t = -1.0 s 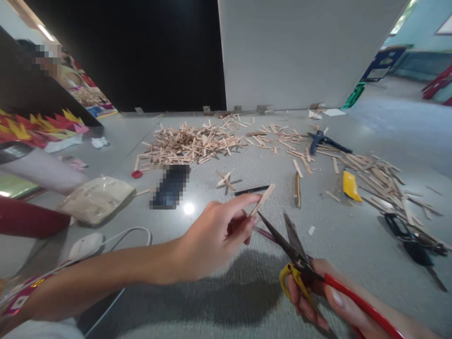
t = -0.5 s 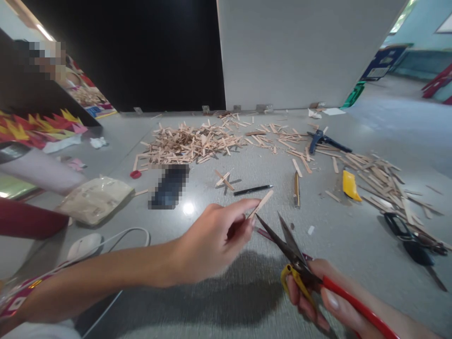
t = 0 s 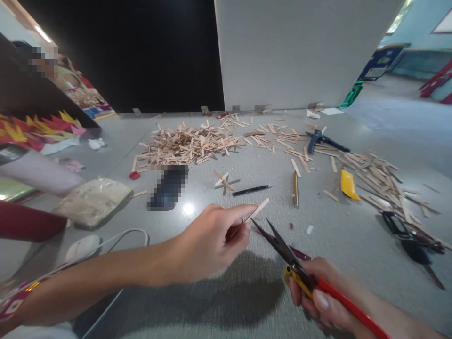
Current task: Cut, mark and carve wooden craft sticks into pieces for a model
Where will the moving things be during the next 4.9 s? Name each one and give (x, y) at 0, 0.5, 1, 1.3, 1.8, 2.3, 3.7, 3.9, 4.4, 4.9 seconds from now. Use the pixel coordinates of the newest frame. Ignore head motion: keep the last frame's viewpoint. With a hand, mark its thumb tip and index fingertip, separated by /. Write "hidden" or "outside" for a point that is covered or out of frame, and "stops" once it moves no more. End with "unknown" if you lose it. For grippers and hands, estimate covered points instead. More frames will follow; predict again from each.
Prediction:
wooden craft stick: (258, 210) (260, 204) stops
scissors with red and yellow handles: (298, 268) (301, 264) (305, 265) (305, 262) (305, 261) (305, 260) (309, 261) (309, 262) (307, 265) (305, 262)
left hand: (247, 228)/(258, 234) (249, 225)/(261, 225) (251, 219)/(268, 212) (250, 220)/(269, 216) (251, 219)/(269, 207) (252, 218)/(269, 207) (250, 220)/(259, 217) (249, 221)/(260, 217) (251, 223)/(260, 214) (252, 224)/(260, 204)
right hand: (311, 296)/(295, 304) (315, 277)/(303, 316) (315, 259)/(329, 338) (314, 257)/(333, 332) unknown

